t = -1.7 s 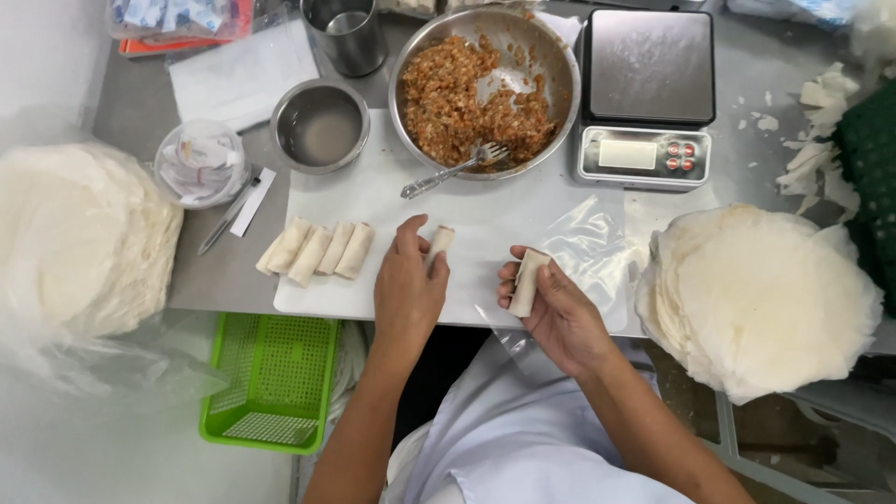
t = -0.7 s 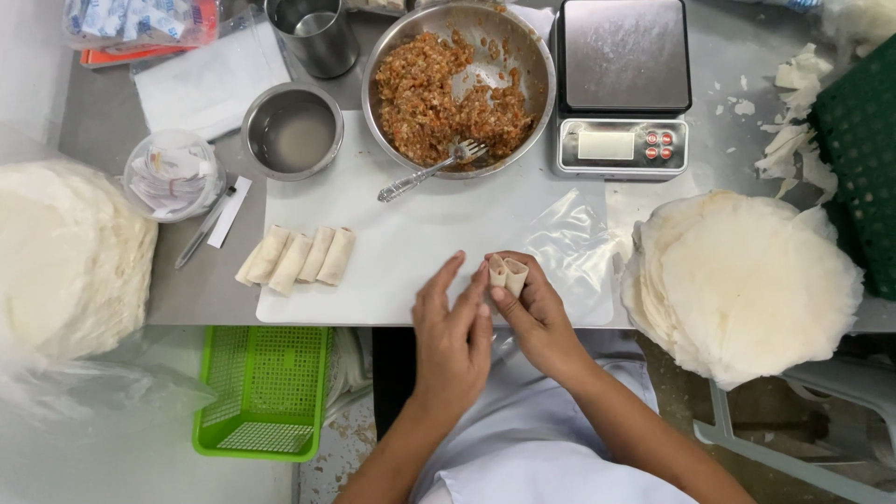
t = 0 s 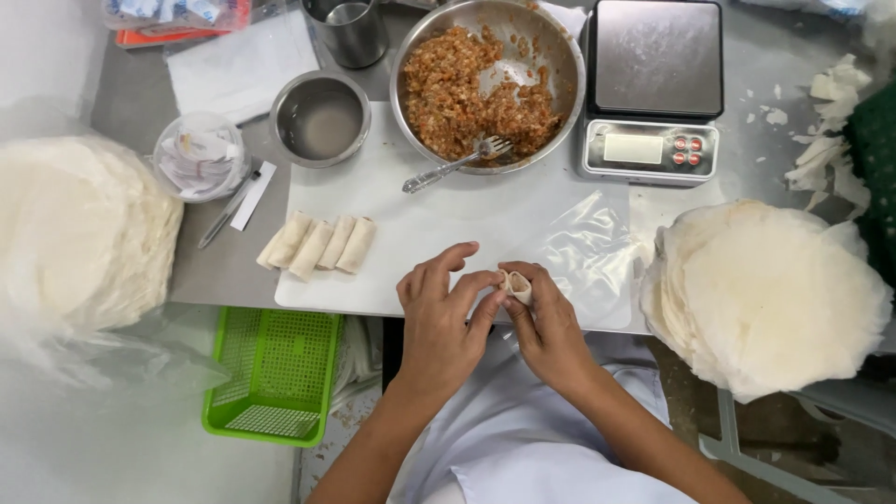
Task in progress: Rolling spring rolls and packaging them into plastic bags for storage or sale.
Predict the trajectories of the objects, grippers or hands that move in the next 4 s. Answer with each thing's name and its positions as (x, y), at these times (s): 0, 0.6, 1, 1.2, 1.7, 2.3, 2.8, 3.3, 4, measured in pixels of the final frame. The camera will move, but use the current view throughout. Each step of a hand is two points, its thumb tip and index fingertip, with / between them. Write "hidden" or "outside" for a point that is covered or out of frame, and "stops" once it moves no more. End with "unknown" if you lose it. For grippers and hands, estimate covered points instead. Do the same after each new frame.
spring roll: (521, 288) (502, 295) (524, 282) (533, 279) (549, 273) (547, 280) (541, 282) stops
spring roll: (503, 283) (484, 290) (505, 286) (514, 284) (526, 279) (527, 283) (525, 285) stops
spring roll: (357, 245) (357, 245) (381, 252) (432, 259) (456, 261) (510, 278) (506, 285) stops
spring roll: (311, 251) (311, 251) (311, 251) (311, 251) (311, 251) (311, 251) (311, 251) (318, 252) (475, 279)
left hand: (504, 292)/(498, 282) (472, 285)/(472, 286) (388, 259)/(372, 248) (433, 271)/(434, 250) (466, 274)/(443, 241) (511, 289)/(503, 252) (383, 260)/(388, 238) (326, 258)/(307, 249) (482, 295)/(465, 265)
right hand: (504, 299)/(500, 271) (491, 304)/(487, 284) (505, 286)/(498, 266) (515, 279)/(506, 261) (531, 271)/(523, 255) (531, 268)/(517, 249) (512, 279)/(514, 256) (503, 283)/(506, 259) (501, 285)/(508, 257)

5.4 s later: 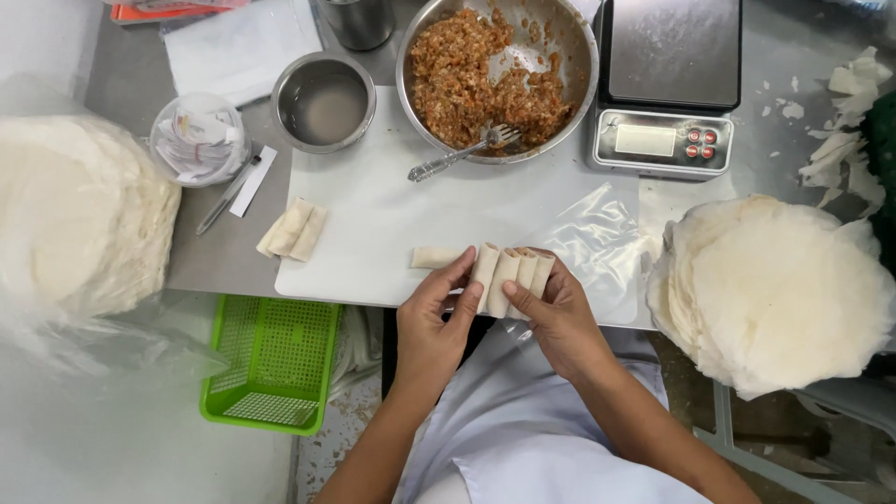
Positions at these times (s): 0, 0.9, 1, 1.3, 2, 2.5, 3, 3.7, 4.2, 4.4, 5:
spring roll: (539, 281) (534, 281) (534, 281) (538, 283) (546, 281) (546, 281) (590, 272) (521, 262) (323, 278) (372, 294) (434, 317)
spring roll: (522, 283) (515, 282) (515, 282) (526, 284) (531, 282) (529, 281) (572, 269) (505, 248) (301, 267) (352, 281) (418, 300)
spring roll: (504, 283) (505, 283) (505, 283) (512, 286) (514, 285) (513, 282) (553, 265) (493, 240) (285, 264) (338, 275) (404, 293)
spring roll: (483, 277) (494, 278) (493, 280) (492, 282) (497, 284) (497, 281) (537, 259) (481, 233) (274, 261) (328, 271) (394, 284)
spring roll: (290, 227) (295, 217) (297, 224) (322, 225) (480, 274) (484, 272) (521, 253) (474, 227) (265, 258) (319, 267) (383, 277)
clear plastic bag: (591, 246) (591, 246) (591, 246) (591, 246) (591, 246) (591, 246) (591, 246) (591, 246) (576, 262) (575, 268) (571, 275)
left hand: (478, 284)/(471, 249) (296, 234)/(283, 217) (305, 237)/(290, 221) (333, 239)/(320, 218) (483, 286)/(470, 248) (486, 288)/(473, 248) (537, 302)/(507, 228) (502, 272)/(464, 202) (309, 299)/(248, 234) (358, 313)/(308, 242) (414, 328)/(373, 254)
right hand: (504, 280)/(511, 252) (507, 286)/(512, 257) (506, 287)/(512, 257) (506, 287)/(515, 257) (500, 288)/(515, 257) (501, 279)/(516, 254) (574, 265)/(553, 225) (574, 307)/(559, 260) (582, 332)/(559, 332) (556, 330)/(553, 332) (580, 319)/(583, 332)

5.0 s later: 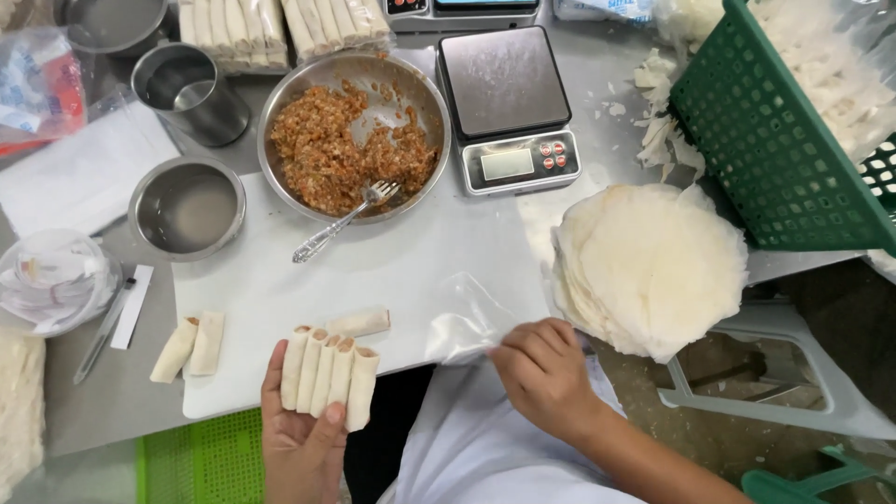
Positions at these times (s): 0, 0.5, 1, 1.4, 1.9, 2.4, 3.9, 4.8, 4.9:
spring roll: (361, 388) (493, 471) (488, 491) (451, 455) (436, 420) (439, 404) (490, 430) (541, 365) (543, 361)
spring roll: (340, 377) (481, 449) (480, 466) (438, 436) (421, 406) (423, 393) (483, 416) (540, 351) (542, 348)
spring roll: (323, 374) (470, 433) (467, 449) (425, 424) (409, 399) (411, 388) (478, 402) (540, 339) (542, 336)
spring roll: (309, 370) (461, 419) (459, 433) (415, 413) (399, 395) (401, 383) (474, 389) (539, 328) (541, 325)
spring roll: (294, 367) (451, 406) (451, 417) (405, 402) (390, 390) (394, 379) (468, 376) (538, 319) (539, 315)
clear plastic bag: (483, 301) (485, 279) (481, 283) (475, 288) (467, 291) (460, 302) (432, 421) (515, 328) (518, 323)
left hand: (341, 408)/(281, 345) (464, 474)/(453, 387) (458, 491)/(456, 397) (425, 458)/(410, 381) (412, 425)/(397, 367) (433, 410)/(397, 353) (474, 430)/(484, 358) (211, 369)/(186, 367) (228, 360)/(201, 368)
right hand: (494, 345)/(500, 357) (474, 353)/(476, 359) (459, 364)/(455, 363) (451, 366)/(453, 368) (451, 378)/(447, 378) (440, 394)/(438, 395) (476, 321)/(447, 350) (595, 274)/(548, 285) (598, 271)/(550, 280)

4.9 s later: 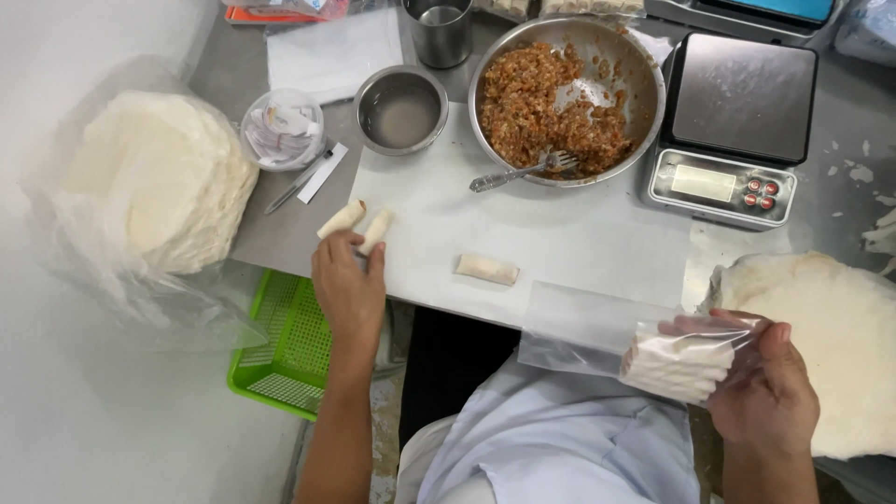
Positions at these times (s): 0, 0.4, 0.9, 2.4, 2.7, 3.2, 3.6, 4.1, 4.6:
spring roll: (665, 388) (651, 375) (662, 394) (611, 402) (625, 395) (630, 359) (647, 351) (666, 341) (652, 320)
spring roll: (671, 375) (657, 363) (665, 382) (612, 386) (626, 378) (638, 346) (650, 336) (664, 325) (646, 306)
spring roll: (676, 364) (662, 352) (666, 369) (612, 372) (626, 367) (646, 334) (653, 322) (662, 310) (639, 293)
spring roll: (680, 353) (666, 341) (667, 357) (611, 359) (625, 355) (652, 320) (656, 308) (661, 294) (633, 278)
spring roll: (683, 343) (668, 332) (667, 347) (610, 348) (625, 343) (660, 308) (661, 294) (662, 279) (629, 265)
spring roll: (374, 231) (457, 275) (532, 328) (606, 333) (629, 321) (662, 294) (661, 280) (659, 266) (624, 252)
clear plastic bag: (640, 343) (622, 324) (624, 348) (570, 359) (588, 349) (635, 316) (627, 306) (618, 295) (610, 293)
left hand: (380, 248)/(360, 244) (440, 282)/(444, 268) (496, 330)/(516, 311) (563, 342)/(560, 374) (570, 350)/(590, 322) (698, 283)/(673, 294) (684, 252)/(658, 267) (531, 268)/(549, 279) (576, 275)/(583, 276)
right hand: (779, 329)/(716, 314) (762, 315)/(702, 298) (771, 321)/(710, 295) (667, 311)/(608, 301) (687, 300)/(628, 288) (693, 284)/(643, 255) (724, 340)/(685, 306) (680, 341)/(698, 292) (680, 331)/(677, 284)

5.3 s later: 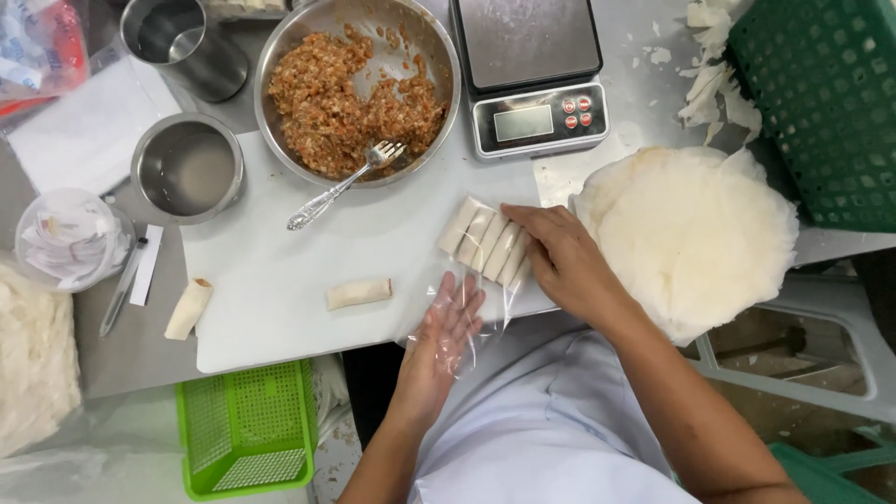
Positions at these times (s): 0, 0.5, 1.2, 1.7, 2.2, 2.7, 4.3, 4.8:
clear plastic bag: (469, 277) (470, 278) (456, 372) (278, 366) (206, 421) hidden hidden hidden
left hand: (431, 311)/(448, 273) (415, 333)/(442, 306) (469, 424)/(464, 369) (245, 362)/(273, 338) (185, 429)/(198, 425) (245, 358)/(252, 354) (254, 372)/(268, 367) (294, 396)/(289, 386)
right hand: (533, 241)/(505, 209) (484, 346)/(462, 258) (498, 337)/(442, 321) (451, 355)/(429, 331) (479, 292)/(468, 283) (495, 285)/(489, 276) (463, 342)/(444, 336) unknown

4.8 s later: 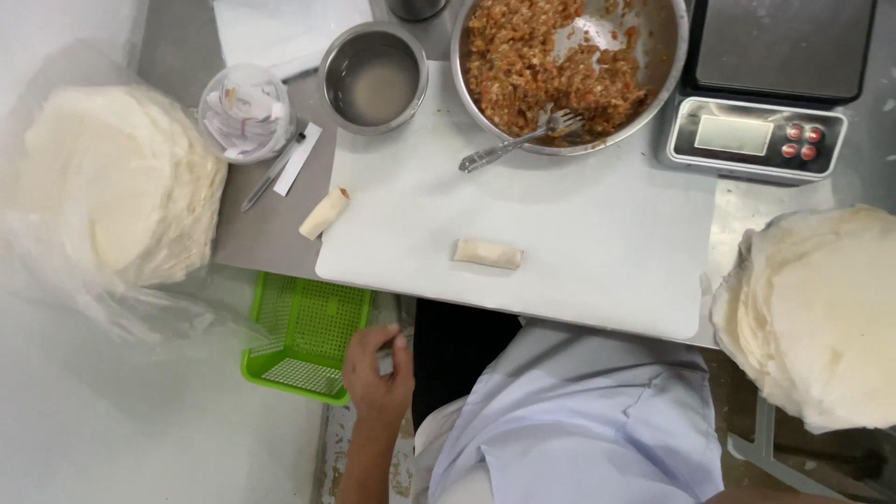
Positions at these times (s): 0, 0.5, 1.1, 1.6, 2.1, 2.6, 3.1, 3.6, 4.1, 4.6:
spring roll: (487, 253) (475, 243) (369, 212) stops
thin batch of spring roll wrappers: (819, 315) (819, 315) (804, 317) (795, 317) outside (618, 262) (615, 270) (622, 268) (628, 266) (638, 266)
left hand: (397, 337)/(396, 325) (486, 257)/(493, 237) (573, 254)/(580, 229) (619, 266)/(630, 237) (618, 265)/(629, 237) (582, 252)/(593, 210) (573, 242)/(572, 227) (574, 244)/(579, 235) (583, 236)/(581, 231) (587, 244)/(589, 245)

